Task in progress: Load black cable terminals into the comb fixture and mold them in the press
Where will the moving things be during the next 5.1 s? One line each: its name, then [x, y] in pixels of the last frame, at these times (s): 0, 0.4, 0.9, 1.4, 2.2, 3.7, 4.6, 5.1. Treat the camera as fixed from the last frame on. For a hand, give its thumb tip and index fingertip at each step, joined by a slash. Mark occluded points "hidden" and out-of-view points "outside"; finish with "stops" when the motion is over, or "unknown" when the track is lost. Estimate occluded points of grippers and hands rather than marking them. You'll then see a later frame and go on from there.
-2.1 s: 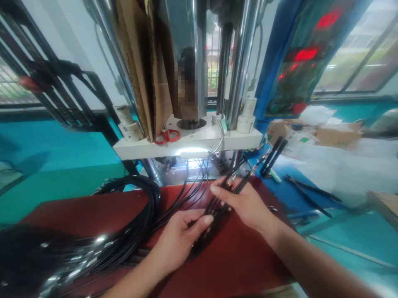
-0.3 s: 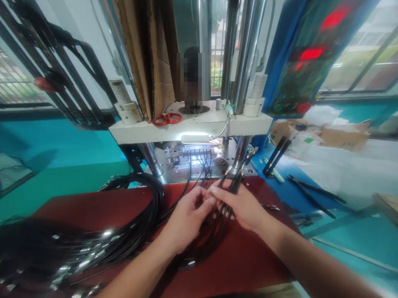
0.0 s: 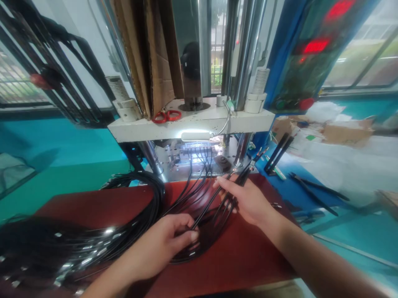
bunch of black cables with metal terminals: [215, 215] [215, 217] [217, 222] [220, 223] [226, 234] [216, 224] stops
metal comb fixture: hidden hidden hidden hidden hidden [225, 181] [216, 181] [216, 180]
left hand: [199, 230]/[194, 245] [207, 234]/[201, 249] [226, 240]/[229, 242] [229, 223]/[231, 226] [228, 208]/[227, 206] [226, 200]/[224, 200] [226, 205]/[226, 208] [224, 197]/[223, 202]
right hand: [221, 178]/[216, 186] [218, 181]/[214, 188] [203, 209]/[193, 219] [219, 181]/[211, 175] [222, 175]/[216, 176] [233, 177]/[226, 178] [226, 185]/[219, 181] [228, 184]/[221, 183]

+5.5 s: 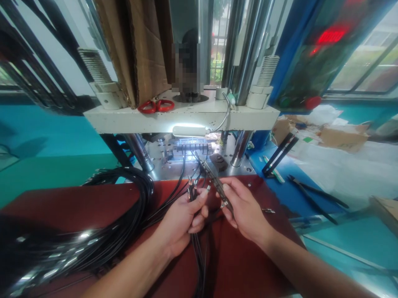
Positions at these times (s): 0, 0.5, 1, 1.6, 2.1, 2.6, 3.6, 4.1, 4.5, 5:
metal comb fixture: [215, 182] [211, 183] [207, 181] [215, 181] stops
left hand: [208, 192]/[209, 196] [216, 201]/[212, 211] [215, 202]/[213, 209] [206, 190]/[207, 192] [204, 186]/[208, 192] [214, 195]/[210, 205] [204, 188]/[203, 191] [210, 190]/[205, 200] [210, 190]/[206, 200] [206, 189]/[206, 194]
right hand: [226, 185]/[219, 184] [222, 187]/[215, 184] [220, 191]/[213, 188] [226, 185]/[218, 184] [225, 185]/[217, 184] [223, 188]/[215, 184] [227, 185]/[218, 183] [224, 187]/[216, 185] stops

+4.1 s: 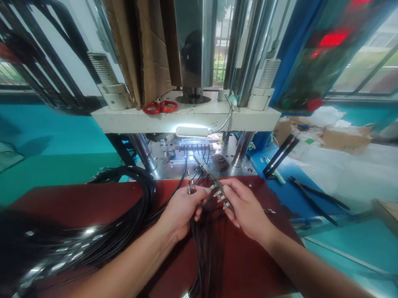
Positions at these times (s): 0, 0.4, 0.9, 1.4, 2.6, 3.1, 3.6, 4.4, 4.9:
left hand: [212, 190]/[207, 199] [212, 190]/[207, 199] [207, 188]/[207, 193] [191, 184]/[197, 180] [210, 186]/[207, 192] [187, 174]/[191, 174] [201, 185]/[197, 196] [202, 185]/[195, 198] [204, 183]/[197, 195]

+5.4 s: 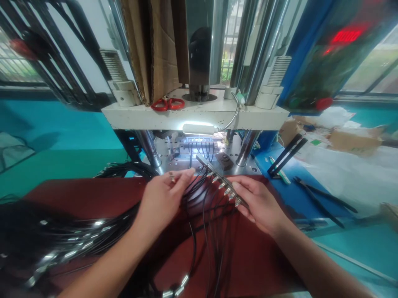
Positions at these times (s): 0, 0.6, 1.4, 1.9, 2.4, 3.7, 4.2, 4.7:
bunch of black cables with metal terminals: [208, 233] [206, 234] [208, 233] [209, 232] [217, 230] stops
metal comb fixture: [221, 181] [220, 182] [216, 184] [223, 180] [236, 194] [239, 202] stops
bunch of black cables with molded ends: [197, 184] [197, 184] [197, 184] [197, 184] [194, 177] [199, 180] [150, 179] [112, 179]
metal comb fixture: [199, 145] [199, 145] [199, 145] [199, 145] [199, 145] hidden [193, 155] [189, 164]
translucent plastic runner: hidden hidden hidden hidden hidden hidden [196, 149] [188, 169]
left hand: [195, 175]/[196, 182] [188, 179]/[186, 184] [206, 178]/[202, 188] [199, 166]/[197, 171] [208, 162]/[207, 162] [213, 172]/[220, 171] unknown
right hand: [233, 185]/[224, 180] [234, 185]/[223, 182] [232, 187]/[222, 184] [238, 195]/[231, 191] [246, 207]/[241, 205] unknown

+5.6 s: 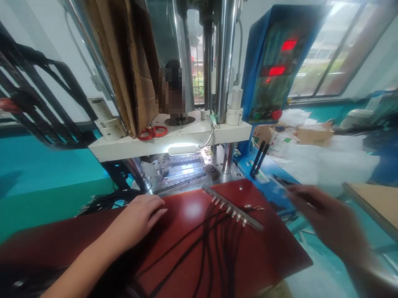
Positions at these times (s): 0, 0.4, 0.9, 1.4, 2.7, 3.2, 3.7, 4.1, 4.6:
bunch of black cables with metal terminals: [215, 240] [215, 240] [213, 240] [212, 232] [193, 199] [200, 201] stops
metal comb fixture: [232, 208] [232, 208] [230, 206] [223, 189] hidden [189, 165] [188, 161] stops
left hand: [165, 211]/[166, 209] [204, 207]/[204, 212] [195, 252]/[201, 251] [188, 254]/[189, 230] [206, 168]/[207, 170] [206, 177]/[207, 180] [180, 169]/[184, 169] [174, 168]/[180, 163] [173, 169]/[181, 160]
right hand: [294, 196]/[290, 192] [356, 273]/[360, 280] [253, 223]/[244, 213] [249, 195]/[242, 189] [198, 149]/[200, 149] [198, 151]/[200, 149] unknown

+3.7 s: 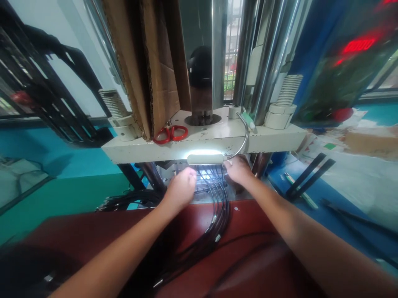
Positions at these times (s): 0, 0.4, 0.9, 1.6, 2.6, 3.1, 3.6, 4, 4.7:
bunch of black cables with metal terminals: [219, 215] [219, 216] [220, 216] [219, 214] [219, 215] [220, 215] [219, 216] [222, 208] [221, 208]
left hand: [199, 177]/[203, 178] [192, 174]/[198, 168] [191, 175]/[200, 165] [194, 178]/[203, 164] [202, 173]/[208, 164] [202, 173]/[208, 164] [196, 183]/[203, 168] [209, 250]/[228, 226] [211, 247]/[227, 229]

